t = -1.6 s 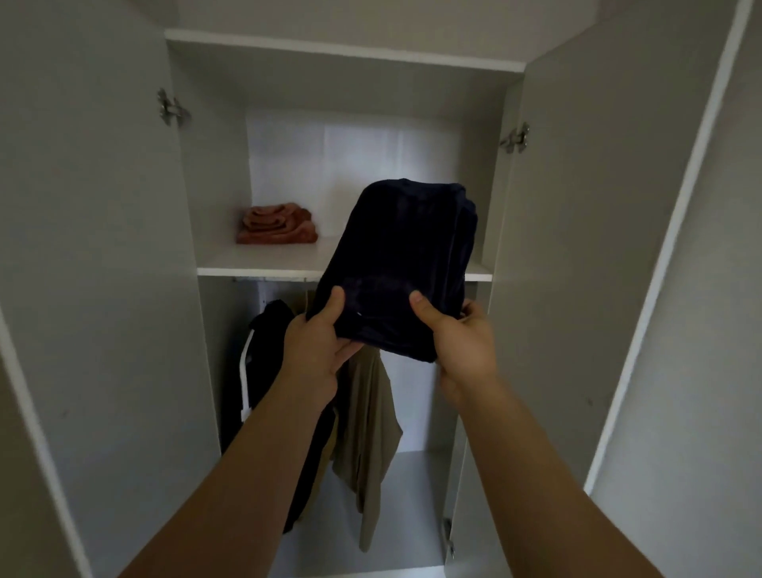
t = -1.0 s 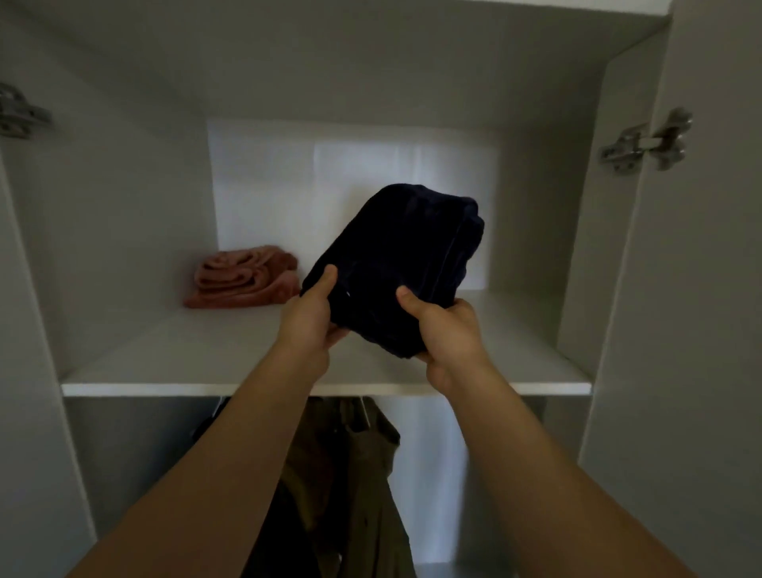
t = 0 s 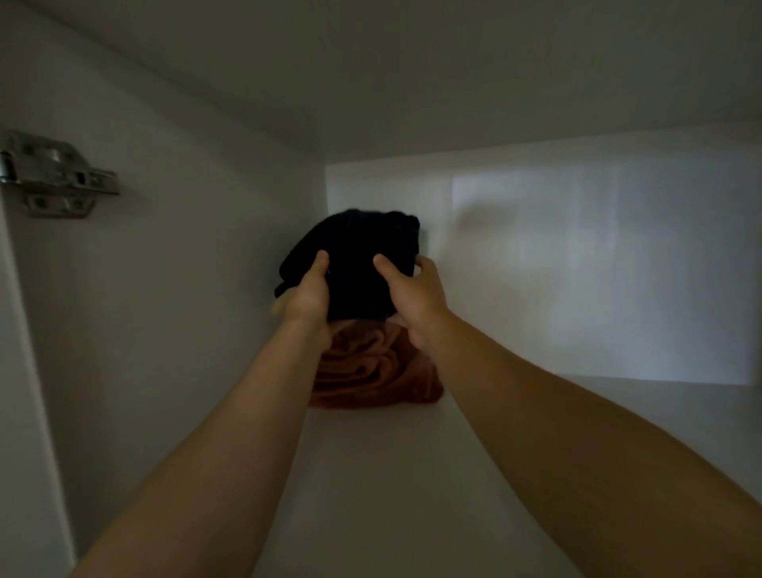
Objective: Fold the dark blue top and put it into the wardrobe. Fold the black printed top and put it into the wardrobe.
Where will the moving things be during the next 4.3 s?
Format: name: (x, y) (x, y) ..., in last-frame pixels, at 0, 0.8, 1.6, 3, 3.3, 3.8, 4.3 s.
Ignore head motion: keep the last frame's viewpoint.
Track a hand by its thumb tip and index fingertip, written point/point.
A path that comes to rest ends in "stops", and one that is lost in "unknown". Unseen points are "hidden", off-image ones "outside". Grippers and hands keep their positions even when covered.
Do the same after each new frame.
folded dark blue top: (355, 262) (416, 251) (513, 352) (540, 447) hidden hidden hidden
left hand: (328, 247)/(320, 282) (372, 263)/(391, 270) (476, 355)/(491, 301) unknown
right hand: (371, 249)/(396, 257) (408, 264)/(442, 261) (549, 375)/(559, 317) unknown

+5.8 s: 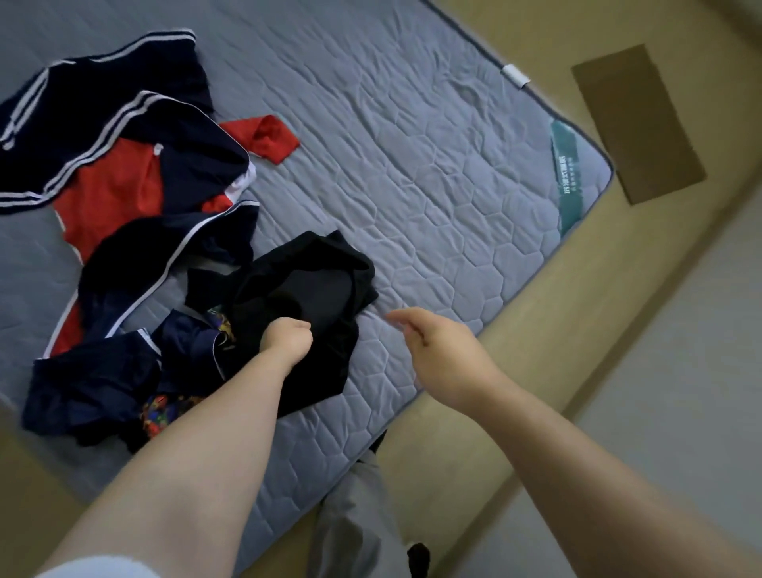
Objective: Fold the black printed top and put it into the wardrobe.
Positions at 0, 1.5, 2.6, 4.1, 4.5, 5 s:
black top with colorful bear print: (298, 312) (58, 499) hidden hidden hidden hidden
right hand: (410, 319)/(389, 310) (78, 405)/outside unknown

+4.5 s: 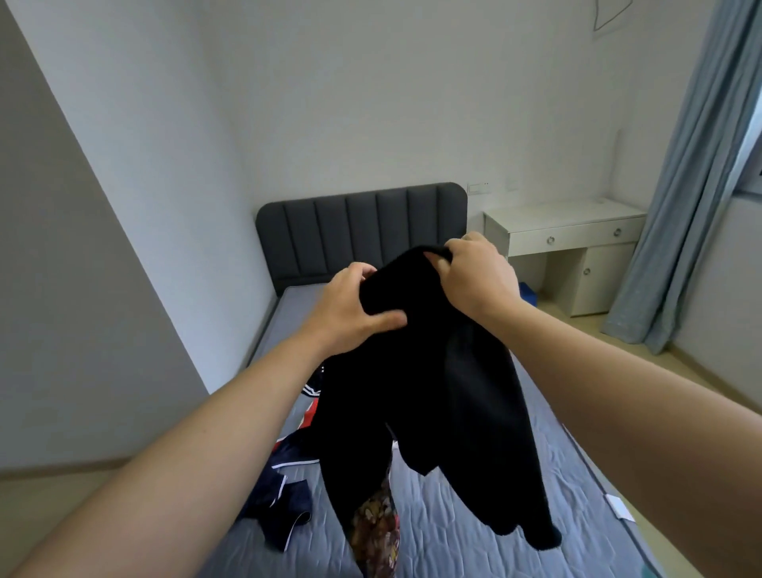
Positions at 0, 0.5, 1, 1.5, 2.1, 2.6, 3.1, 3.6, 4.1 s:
black top with colorful bear print: (423, 381) (416, 394) (400, 414) (372, 425) (376, 428) (402, 413) (449, 447) (483, 493) (465, 541)
left hand: (395, 312)/(379, 280) (348, 301)/(337, 322) (409, 305)/(394, 282) (345, 301)/(395, 278) (283, 328)/(299, 329) (327, 374)/(333, 371) (376, 389)/(367, 369) (395, 472)/(390, 440) (382, 525)/(383, 519)
right hand: (434, 249)/(447, 265) (462, 255)/(459, 251) (462, 334)/(443, 279) (413, 374)/(408, 327) (433, 312)/(442, 322) (453, 342)/(463, 346) (544, 364)/(539, 360) (560, 413)/(556, 417) (555, 516)/(553, 506)

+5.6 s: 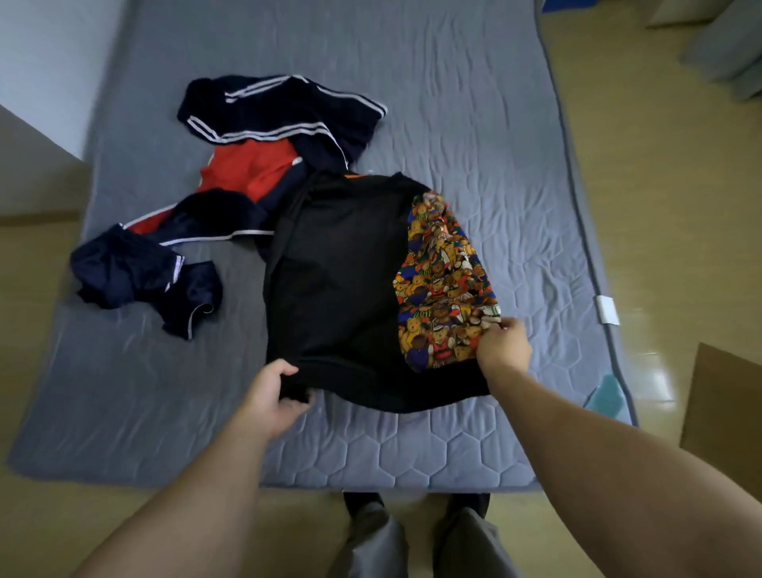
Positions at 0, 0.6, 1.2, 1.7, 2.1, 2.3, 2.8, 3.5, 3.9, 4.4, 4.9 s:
black top with colorful bear print: (369, 298) (375, 343) (385, 412) outside hidden outside (403, 252) (411, 333) stops

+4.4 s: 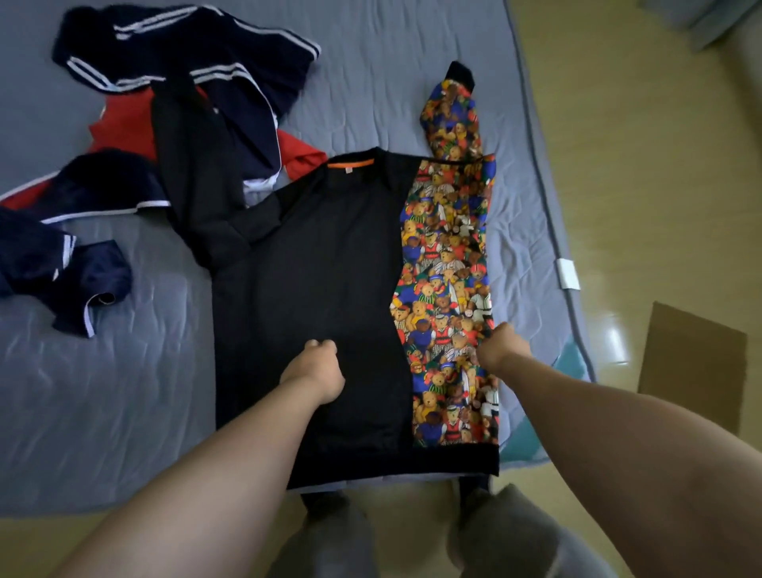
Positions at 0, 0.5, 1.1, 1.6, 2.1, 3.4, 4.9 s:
black top with colorful bear print: (355, 310) (355, 310) (355, 310) (362, 296) (365, 307) (345, 323) (352, 336)
left hand: (331, 368)/(330, 347) (440, 250)/(432, 238) (479, 224)/(470, 212) (495, 208)/(478, 204) (502, 226)/(478, 216) (413, 244)/(384, 246) (272, 261)/(270, 285)
right hand: (488, 348)/(496, 340) (520, 229)/(514, 219) (541, 168)/(516, 151) (504, 155)/(520, 150) (480, 159)/(479, 176) (469, 225)/(463, 228) (395, 272)/(382, 268)

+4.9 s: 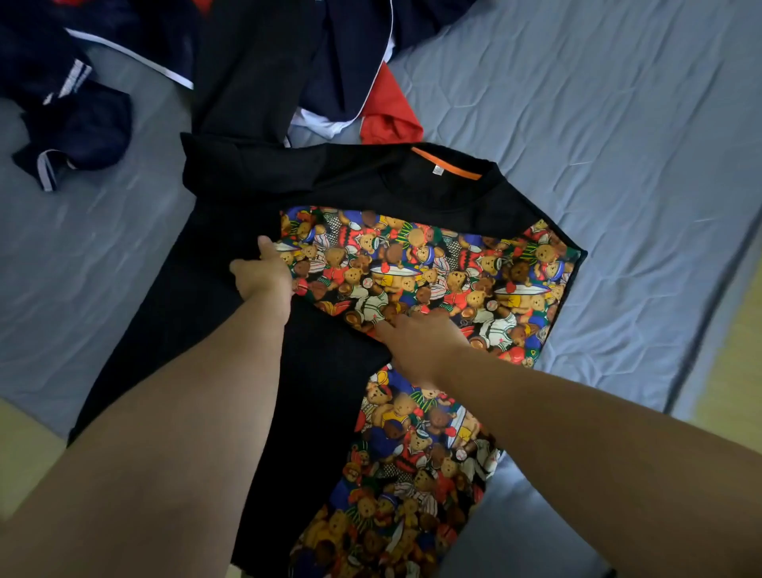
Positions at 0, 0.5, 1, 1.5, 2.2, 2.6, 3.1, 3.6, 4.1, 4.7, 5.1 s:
black top with colorful bear print: (327, 358) (332, 364) (313, 365) (285, 364) (301, 352) (298, 357) (314, 353) (315, 361) (300, 364) (305, 359) (309, 349)
left hand: (261, 237)/(249, 259) (264, 266)/(229, 283) (283, 254)/(285, 242) (164, 213)/(163, 198) (204, 195)/(184, 204) (188, 210)/(206, 195) (217, 194)/(217, 221) (193, 187)/(210, 182) (172, 195)/(201, 186) (187, 182)/(197, 179) (212, 222)/(178, 191)
right hand: (399, 348)/(388, 330) (411, 335)/(406, 311) (242, 172)/(259, 149) (172, 145)/(166, 152) (148, 72)/(154, 66) (343, 308)/(322, 277) (336, 269)/(318, 251) (268, 235)/(279, 183) (248, 274)/(292, 245) (294, 308)/(346, 287) (377, 323)/(404, 302)

